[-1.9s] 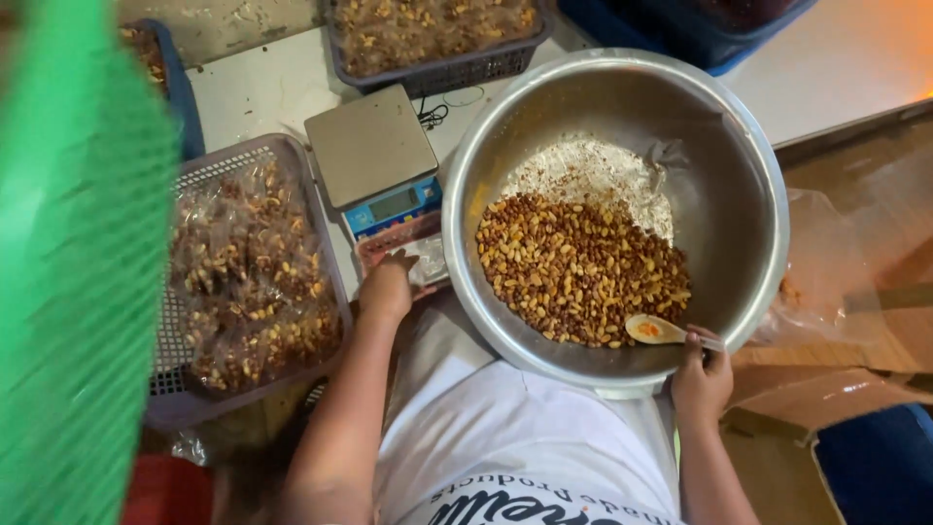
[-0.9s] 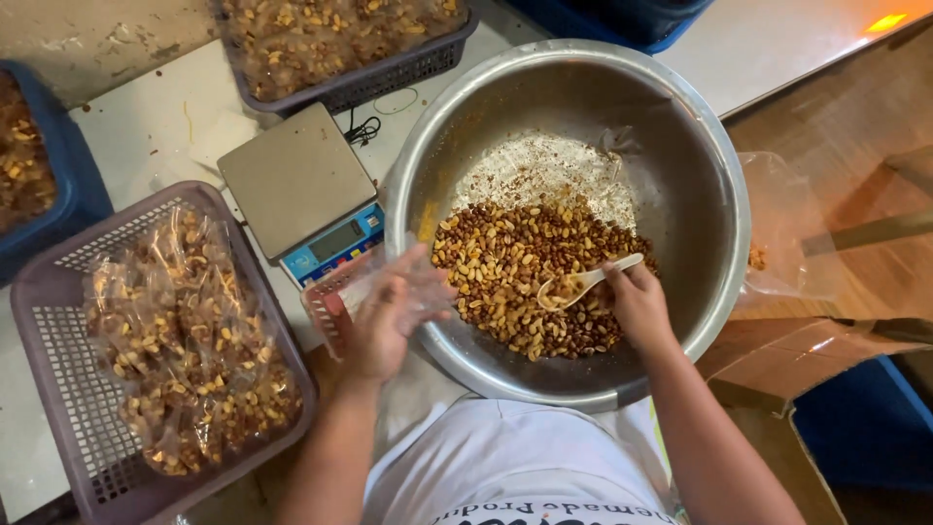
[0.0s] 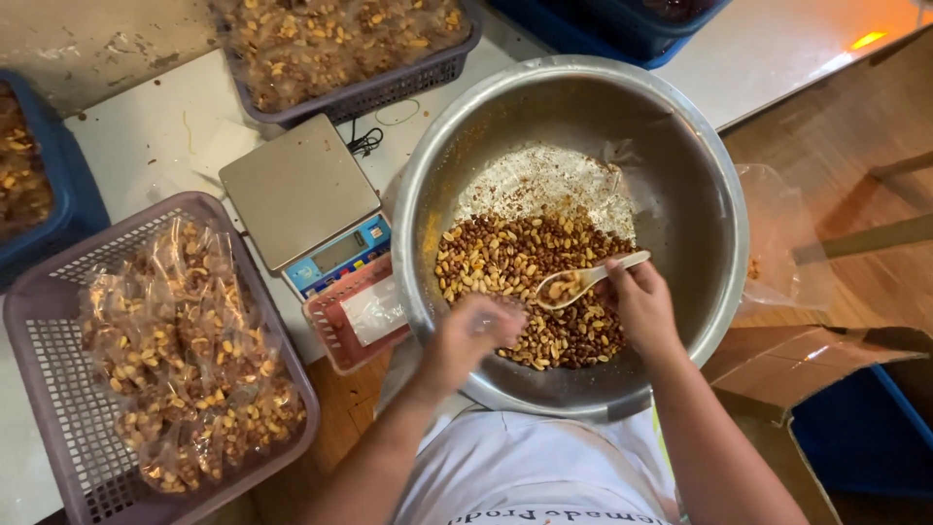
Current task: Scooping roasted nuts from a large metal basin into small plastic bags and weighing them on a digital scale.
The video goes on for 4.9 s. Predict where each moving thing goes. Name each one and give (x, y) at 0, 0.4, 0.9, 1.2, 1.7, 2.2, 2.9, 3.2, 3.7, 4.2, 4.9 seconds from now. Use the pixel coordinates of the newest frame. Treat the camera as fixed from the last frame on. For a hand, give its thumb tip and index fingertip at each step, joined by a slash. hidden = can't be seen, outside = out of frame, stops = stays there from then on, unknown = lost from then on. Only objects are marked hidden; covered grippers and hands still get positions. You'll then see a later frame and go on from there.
white plastic spoon: (585, 279) (576, 286) (628, 293) (630, 295) (563, 296) (563, 277) (558, 272) (572, 257) (606, 280) (566, 284) (605, 265)
small clear plastic bag: (493, 321) (536, 319) (335, 221) (289, 209) (290, 206) (290, 206) (290, 206) (290, 206) (290, 206) (320, 187) (501, 313)
small clear plastic bag: hidden hidden hidden hidden (381, 303) (341, 270) (518, 307) (518, 316) (319, 236) (286, 211) (286, 211)
left hand: (519, 340)/(510, 324) (552, 348)/(541, 323) (339, 205)/(359, 206) (339, 216)/(304, 180) (387, 326)/(370, 296) (349, 265)/(357, 239) (530, 339)/(523, 318) (531, 340)/(525, 305) (341, 230)/(349, 219) (321, 186)/(263, 154) (519, 325)/(518, 279)
right hand: (612, 264)/(605, 269) (598, 301)/(583, 290) (651, 274)/(647, 289) (649, 275)/(647, 284) (563, 282)/(570, 291) (590, 256)/(578, 262) (579, 269)/(565, 268) (602, 237)/(583, 239) (630, 268)/(625, 271) (593, 280)/(584, 281) (643, 266)/(633, 258)

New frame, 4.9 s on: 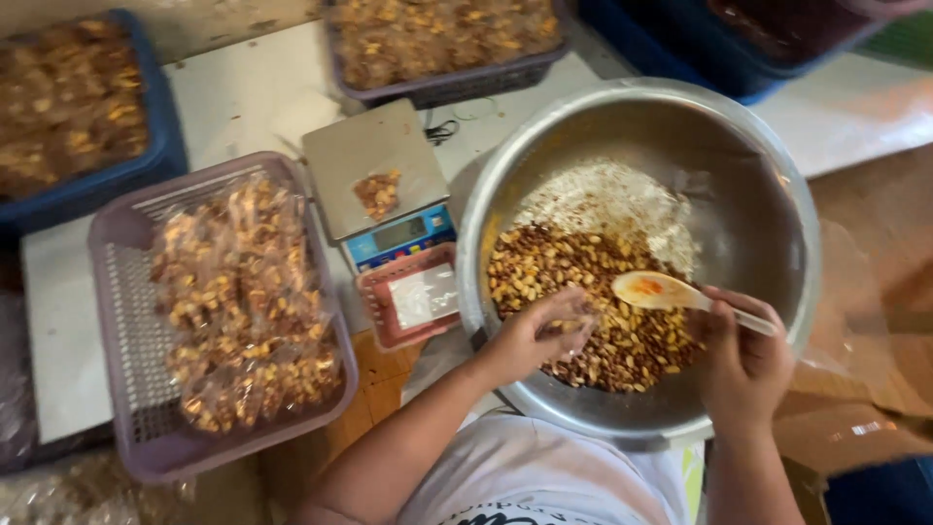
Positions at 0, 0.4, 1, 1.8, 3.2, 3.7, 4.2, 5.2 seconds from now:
white plastic spoon: (682, 296) (690, 329) (683, 333) (693, 346) (654, 330) (680, 316) (678, 301) (614, 311)
small clear plastic bag: (566, 324) (383, 175) (365, 160) (365, 160) (248, 360) hidden hidden hidden
small clear plastic bag: (379, 193) (379, 193) (478, 226) (569, 309) (246, 367) hidden hidden hidden
small clear plastic bag: hidden hidden hidden hidden hidden (416, 301) (428, 295) (527, 308)
left hand: (582, 339)/(585, 293) (373, 160)/(388, 152) (456, 198)/(465, 202) (559, 283)/(567, 285) (286, 355)/(248, 327) (406, 314)/(409, 292) (419, 297)/(426, 278) (523, 303)/(538, 312)
right hand: (725, 304)/(714, 294) (724, 332)/(719, 324) (715, 334)/(706, 330) (729, 346)/(718, 340) (689, 326)/(681, 322) (712, 319)/(709, 319) (701, 301)/(694, 311) (622, 301)/(614, 313)

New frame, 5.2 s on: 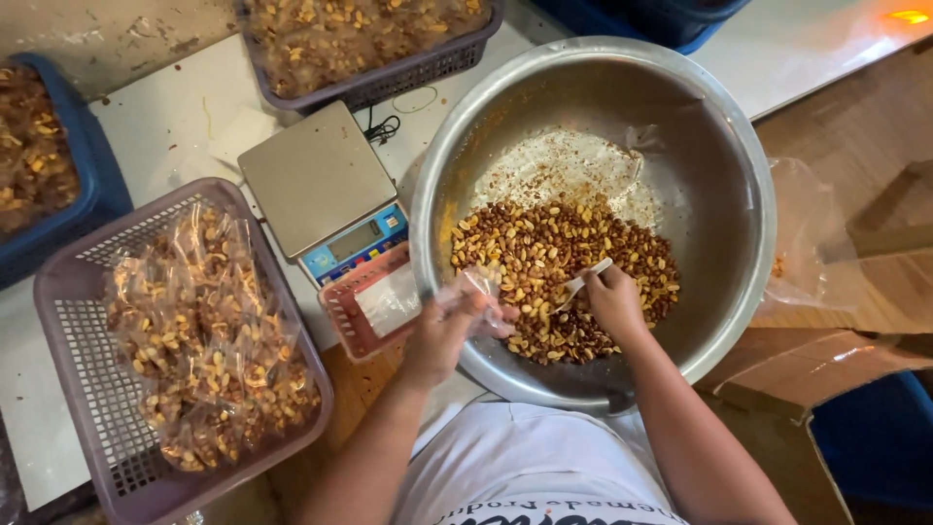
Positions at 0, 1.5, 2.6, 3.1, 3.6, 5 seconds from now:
white plastic spoon: (580, 283) (608, 308) (605, 288) (605, 271) (654, 269) (649, 279)
small clear plastic bag: (480, 298) (333, 199) (325, 195) (325, 195) (325, 195) (553, 319)
small clear plastic bag: hidden hidden (416, 283) (543, 303) (472, 256) (311, 164)
left hand: (476, 293)/(494, 299) (352, 208)/(335, 182) (436, 279)/(427, 276) (558, 327)/(549, 308) (481, 258)/(489, 254) (558, 353)/(563, 287)
right hand: (587, 272)/(581, 284) (615, 294)/(614, 306) (631, 272)/(620, 278) (646, 269)/(632, 262) (690, 276)/(680, 268) (686, 279)/(675, 269)

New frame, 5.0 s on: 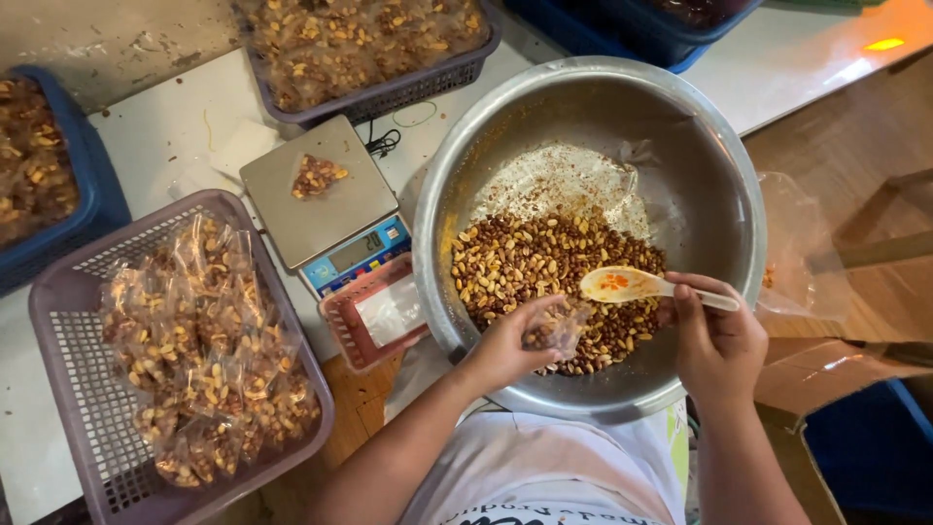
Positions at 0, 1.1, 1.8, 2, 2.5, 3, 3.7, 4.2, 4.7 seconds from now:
white plastic spoon: (649, 287) (663, 303) (670, 311) (669, 314) (653, 309) (646, 313) (581, 300) (580, 308) (589, 309)
small clear plastic bag: (555, 327) (311, 206) (311, 206) (311, 206) (343, 256) (186, 406) hidden hidden hidden
small clear plastic bag: (318, 175) (460, 246) (479, 278) (288, 195) (345, 261) (191, 410) hidden hidden hidden
small clear plastic bag: hidden hidden hidden hidden hidden hidden (394, 308) (369, 307) (455, 311)
left hand: (560, 361)/(564, 296) (436, 232)/(447, 233) (467, 259)/(489, 263) (291, 178)/(298, 176) (314, 239)/(315, 234) (220, 387)/(186, 382) (403, 332)/(396, 307) (396, 288)/(425, 292) (473, 298)/(491, 290)
right hand: (685, 287)/(674, 278) (700, 302)/(690, 294) (707, 309)/(696, 301) (703, 310)/(693, 304) (687, 301)/(680, 296) (678, 303)/(670, 298) (588, 291)/(589, 292) (605, 293)/(593, 296) (612, 297)/(599, 299)

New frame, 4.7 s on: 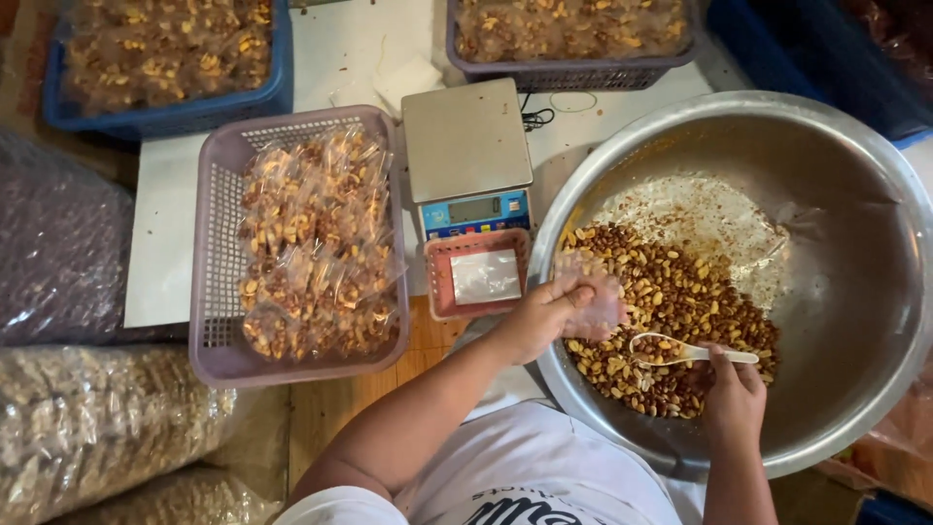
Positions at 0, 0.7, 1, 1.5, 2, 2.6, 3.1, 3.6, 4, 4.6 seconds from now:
white plastic spoon: (685, 351) (700, 305) (719, 285) (659, 329) (689, 317) (679, 326) (740, 312) (687, 369) (739, 346) (784, 341)
small clear plastic bag: (589, 295) (639, 313) (637, 292) (481, 153) (479, 149) (479, 149) (479, 149) (472, 149) (467, 149) (655, 350)
small clear plastic bag: hidden hidden hidden hidden (483, 273) (581, 294) (646, 331) (471, 142) (470, 139) (466, 133)
left hand: (590, 292)/(611, 292) (636, 347)/(639, 312) (623, 293)/(630, 296) (490, 168)/(488, 140) (478, 298)/(482, 277) (604, 306)/(601, 302) (657, 359)/(655, 333) (489, 139)/(494, 136) (488, 153)/(490, 150) (651, 383)/(678, 334)
right hand: (717, 349)/(700, 347) (749, 318)/(731, 310) (738, 301)/(731, 294) (677, 328)/(663, 327) (729, 318)/(711, 313) (715, 329)/(699, 329) (782, 338)/(765, 324) (713, 375)/(702, 368) (783, 356)/(767, 346) (833, 353)/(815, 343)

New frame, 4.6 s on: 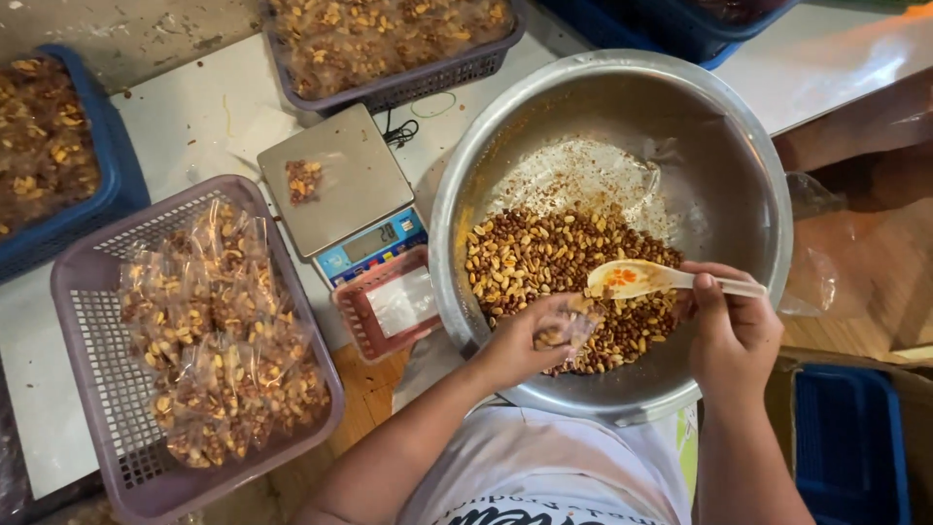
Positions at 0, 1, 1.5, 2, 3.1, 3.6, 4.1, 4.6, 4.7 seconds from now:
white plastic spoon: (663, 279) (691, 301) (704, 306) (695, 305) (684, 296) (702, 299) (612, 323) (591, 322) (594, 321)
small clear plastic bag: (563, 325) (322, 202) (322, 202) (322, 202) (250, 314) hidden hidden hidden hidden
small clear plastic bag: (311, 179) (389, 180) (571, 297) (571, 320) (252, 310) hidden hidden hidden hidden
small clear plastic bag: hidden hidden hidden hidden (401, 308) (401, 308) (406, 298) (393, 298) (394, 290)
left hand: (571, 356)/(580, 302) (383, 171)/(364, 160) (567, 292)/(578, 263) (570, 301)/(593, 288) (241, 308)/(254, 301) (195, 374)/(153, 359) (409, 334)/(399, 309) (370, 275)/(394, 305) (382, 272)/(409, 292)
right hand: (703, 277)/(689, 272) (729, 295)/(716, 291) (743, 302)/(729, 298) (734, 301)/(719, 297) (731, 291)/(714, 286) (736, 291)/(730, 286) (622, 328)/(613, 333) (619, 313)/(605, 313) (622, 313)/(609, 312)

